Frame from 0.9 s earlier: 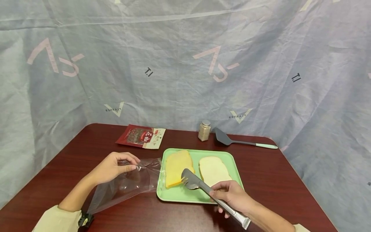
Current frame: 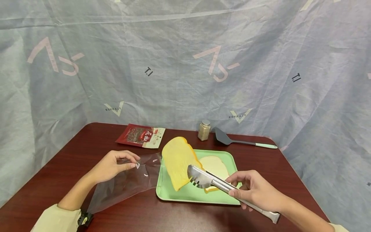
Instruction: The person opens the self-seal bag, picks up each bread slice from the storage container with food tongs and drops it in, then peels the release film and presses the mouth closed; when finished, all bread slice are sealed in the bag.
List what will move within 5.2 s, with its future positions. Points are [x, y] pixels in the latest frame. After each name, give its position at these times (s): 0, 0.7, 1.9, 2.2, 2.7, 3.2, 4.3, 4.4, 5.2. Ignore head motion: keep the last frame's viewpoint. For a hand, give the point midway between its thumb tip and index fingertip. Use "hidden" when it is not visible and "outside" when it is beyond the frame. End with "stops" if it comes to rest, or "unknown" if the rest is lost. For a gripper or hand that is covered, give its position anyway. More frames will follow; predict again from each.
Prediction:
metal food tongs: [225, 188] [226, 196] [215, 194] [218, 195] [218, 194] [210, 191] [196, 192] [195, 193] [195, 190]
clear self-seal plastic bag: [126, 181] [126, 182] [124, 183] [124, 181] [125, 179] [125, 182] [123, 191] stops
yellow bread slice: [180, 162] [174, 182] [163, 193] [165, 196] [164, 196] [158, 194] [147, 193] [146, 196] [146, 197]
left hand: [138, 165] [139, 167] [140, 169] [139, 167] [138, 164] [140, 169] [144, 178] stops
right hand: [230, 190] [230, 197] [219, 193] [221, 196] [222, 193] [214, 191] [200, 192] [200, 193] [200, 189]

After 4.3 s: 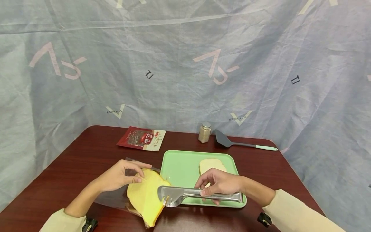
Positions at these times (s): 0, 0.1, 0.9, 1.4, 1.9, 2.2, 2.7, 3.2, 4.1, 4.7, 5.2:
metal food tongs: [197, 194] [196, 195] [196, 192] [190, 189] [190, 185] [188, 187] [183, 186] [185, 190] [187, 200] [183, 195] [187, 194]
clear self-seal plastic bag: [123, 193] [123, 193] [123, 193] [125, 195] [127, 194] [128, 194] [130, 195] [135, 200] [138, 199] [138, 195] [137, 198]
yellow bread slice: [148, 195] [147, 198] [147, 199] [144, 198] [142, 193] [141, 193] [137, 194] [140, 196] [142, 194] [135, 193] [137, 194]
left hand: [145, 180] [145, 181] [145, 180] [149, 183] [147, 182] [149, 182] [152, 183] [150, 181] [154, 180] stops
right hand: [201, 194] [200, 195] [200, 191] [194, 189] [195, 186] [192, 188] [188, 187] [190, 190] [187, 200] [184, 194] [188, 193]

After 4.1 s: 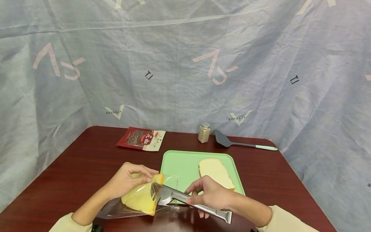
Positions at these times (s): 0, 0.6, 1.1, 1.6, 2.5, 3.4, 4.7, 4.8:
metal food tongs: [187, 200] [182, 195] [186, 194] [184, 195] [184, 198] [191, 197] [252, 179] [255, 179]
clear self-seal plastic bag: [137, 199] [138, 195] [137, 198] [138, 198] [140, 201] [140, 202] [144, 194] [144, 193]
yellow bread slice: [142, 195] [135, 194] [136, 194] [134, 196] [135, 197] [138, 201] [141, 192] [140, 192]
left hand: [154, 180] [155, 180] [153, 181] [155, 183] [155, 183] [158, 180] [156, 169] [157, 170]
right hand: [187, 200] [183, 194] [188, 193] [185, 195] [185, 197] [197, 196] [257, 180] [260, 179]

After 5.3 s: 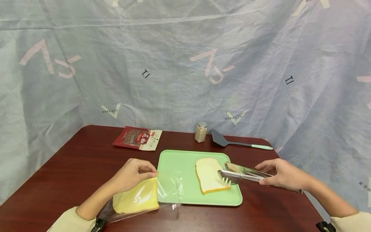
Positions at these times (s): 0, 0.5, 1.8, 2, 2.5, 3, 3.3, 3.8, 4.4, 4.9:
metal food tongs: [256, 178] [257, 184] [246, 182] [237, 180] [213, 173] [212, 175] [207, 175] [207, 178] [207, 182] [221, 178]
pale white bread slice: [212, 175] [211, 175] [198, 175] [189, 172] [173, 166] [171, 167] [170, 166] [171, 166] [170, 162] [181, 152]
right hand: [259, 175] [261, 182] [251, 179] [241, 177] [220, 172] [217, 172] [212, 174] [212, 180] [214, 185] [227, 183]

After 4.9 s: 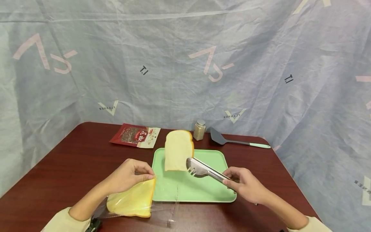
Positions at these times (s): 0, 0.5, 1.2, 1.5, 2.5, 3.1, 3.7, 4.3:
metal food tongs: [219, 177] [250, 194] [245, 210] [238, 205] [216, 197] [213, 199] [210, 203] [209, 199]
clear self-seal plastic bag: [137, 198] [136, 197] [136, 199] [135, 198] [132, 199] stops
pale white bread slice: [179, 151] [196, 171] [184, 213] [180, 212] [164, 209] [161, 206] [159, 210] [158, 210]
left hand: [156, 177] [156, 176] [155, 179] [156, 179] [156, 185] [153, 181] [151, 185] [153, 185]
right hand: [225, 181] [262, 199] [256, 214] [248, 206] [224, 195] [221, 198] [219, 203] [217, 200]

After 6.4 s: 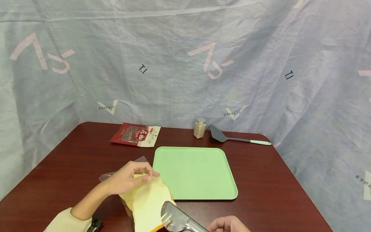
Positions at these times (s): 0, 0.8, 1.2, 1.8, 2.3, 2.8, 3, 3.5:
metal food tongs: hidden [202, 221] [200, 218] [199, 214] [201, 206] [200, 204] [199, 203] [197, 201]
clear self-seal plastic bag: [130, 195] [135, 192] [135, 193] [136, 192] [132, 189] [131, 189] [130, 189] [133, 186]
yellow bread slice: [128, 197] [132, 183] [132, 181] [133, 179] hidden hidden hidden [127, 178]
pale white bread slice: hidden [149, 205] [146, 203] [147, 199] [150, 194] [148, 196] stops
left hand: [153, 179] [153, 184] [154, 184] [155, 180] [157, 175] [158, 175] [158, 174] [162, 175]

